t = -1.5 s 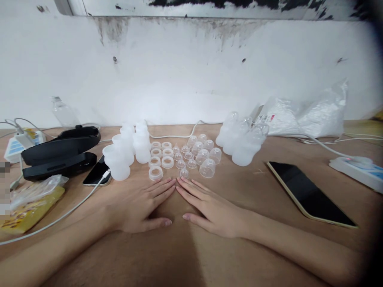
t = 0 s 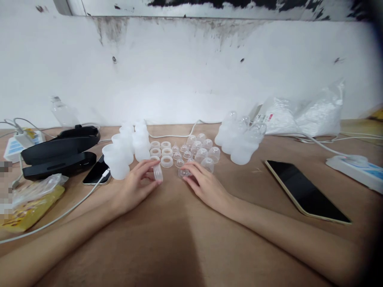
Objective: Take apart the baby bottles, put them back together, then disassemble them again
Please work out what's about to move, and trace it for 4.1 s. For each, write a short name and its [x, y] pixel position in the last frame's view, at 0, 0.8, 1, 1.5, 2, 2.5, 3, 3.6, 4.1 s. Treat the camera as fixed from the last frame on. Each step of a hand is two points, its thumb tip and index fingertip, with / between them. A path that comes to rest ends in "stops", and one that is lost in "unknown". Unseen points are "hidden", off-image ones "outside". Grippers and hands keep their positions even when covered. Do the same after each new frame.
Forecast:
translucent screw collar ring: [157, 172] [166, 175] [170, 177] [170, 179] [172, 180] [180, 180] [179, 179] [178, 180] [178, 183]
clear silicone nipple: [184, 172] [183, 171] [182, 172] [173, 176] [172, 180] [180, 179] [179, 181] [178, 183] [178, 177]
left hand: [161, 179]/[162, 162] [168, 185]/[164, 171] [172, 186]/[165, 173] [174, 189]/[167, 176] [173, 190]/[170, 176] [177, 178]/[177, 177] [180, 182]/[177, 177] [175, 182]/[176, 180] [173, 187]/[174, 183]
right hand: [188, 177]/[180, 171] [185, 176]/[181, 167] [184, 178]/[181, 165] [185, 185]/[169, 179] [178, 181]/[172, 170] [180, 174]/[177, 176] [181, 179]/[178, 176] [181, 184]/[181, 178] [181, 189]/[181, 181]

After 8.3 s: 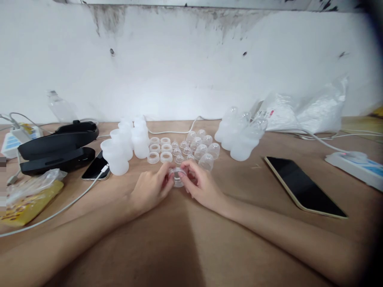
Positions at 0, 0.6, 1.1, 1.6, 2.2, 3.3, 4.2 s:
translucent screw collar ring: [178, 177] [179, 178] [178, 177] [186, 176] [190, 168] [190, 177] [190, 176]
clear silicone nipple: [178, 175] [179, 170] [184, 173] [194, 173] [195, 168] [199, 177] [199, 177]
frosted baby bottle body: [116, 158] [116, 158] [116, 157] [158, 166] [159, 164] [165, 179] [168, 178]
left hand: [172, 176]/[174, 170] [173, 178]/[175, 170] [122, 161]/[105, 143] [161, 175]/[155, 155] [160, 172]/[160, 161] [160, 174]/[163, 175] [159, 190]/[161, 166]
right hand: [180, 174]/[180, 173] [180, 174]/[181, 164] [180, 185]/[178, 165] [188, 184]/[186, 170] [193, 173]/[190, 162] [188, 187]/[184, 168] [188, 186]/[184, 167]

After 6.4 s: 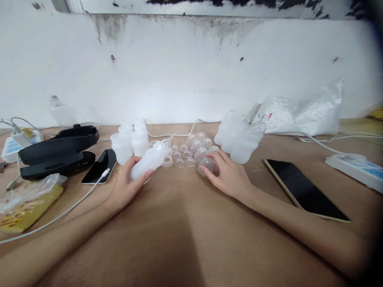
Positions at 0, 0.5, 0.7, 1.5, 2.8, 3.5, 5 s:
translucent screw collar ring: [163, 148] [167, 154] [165, 153] [180, 173] [196, 172] [270, 147] [269, 148]
clear silicone nipple: [169, 142] [173, 149] [171, 147] [188, 170] [205, 168] [277, 140] [276, 141]
frosted baby bottle body: [147, 163] [150, 169] [150, 168] [160, 181] [173, 184] [258, 160] [257, 161]
clear dome bottle cap: [206, 166] [201, 163] [201, 163] [195, 168] [208, 167] [277, 139] [277, 141]
left hand: [151, 169]/[146, 166] [152, 170]/[156, 162] [152, 169]/[154, 161] [162, 188]/[165, 169] [170, 205]/[168, 169] [170, 197]/[173, 180] [163, 214]/[174, 180]
right hand: [204, 166]/[206, 158] [209, 156]/[205, 158] [208, 157]/[204, 159] [198, 175]/[194, 161] [208, 180]/[202, 153] [265, 146]/[276, 131] unknown

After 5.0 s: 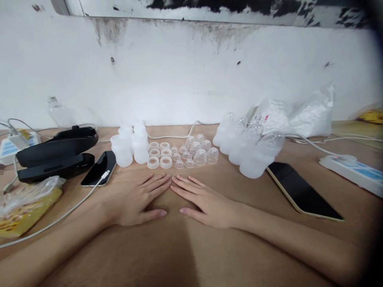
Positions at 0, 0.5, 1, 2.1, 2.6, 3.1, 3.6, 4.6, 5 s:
translucent screw collar ring: [166, 163] [166, 163] [168, 164] [166, 175] [168, 177] [168, 176] [170, 176] [177, 182] [176, 182]
clear silicone nipple: [190, 163] [190, 163] [190, 163] [182, 173] [181, 172] [171, 174] [170, 176] [177, 180] [176, 180]
left hand: [165, 215]/[174, 182] [163, 216]/[174, 182] [169, 185]/[172, 167] [165, 183]/[167, 170] [170, 185]/[166, 173] [172, 185]/[166, 173] [171, 185]/[167, 173] [175, 177]/[176, 179] [174, 177]/[174, 178]

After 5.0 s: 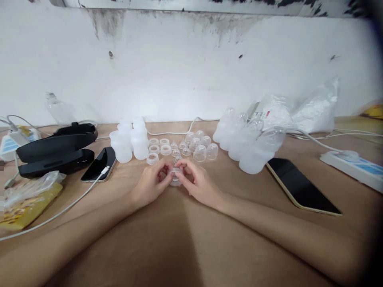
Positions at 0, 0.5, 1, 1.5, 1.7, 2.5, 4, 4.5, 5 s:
translucent screw collar ring: [175, 177] [174, 174] [175, 176] [175, 171] [176, 173] [177, 175] [190, 157] [191, 154] [189, 161]
clear silicone nipple: [175, 175] [174, 169] [175, 173] [176, 166] [176, 168] [177, 174] [193, 155] [196, 153] [197, 160]
frosted baby bottle body: [140, 144] [140, 144] [140, 144] [140, 144] [140, 144] [140, 144] [165, 163] [166, 162] [167, 167]
left hand: [173, 173]/[173, 173] [173, 177]/[170, 172] [170, 179]/[172, 176] [173, 175]/[171, 170] [172, 176]/[172, 172] [173, 173]/[173, 175] [169, 165]/[164, 142] [166, 171]/[165, 154] [166, 174]/[168, 161]
right hand: [178, 175]/[175, 171] [179, 178]/[180, 172] [182, 179]/[180, 174] [179, 177]/[179, 168] [181, 177]/[180, 168] [179, 172]/[181, 172] [191, 155]/[192, 146] [195, 158]/[193, 149] [190, 170]/[189, 154]

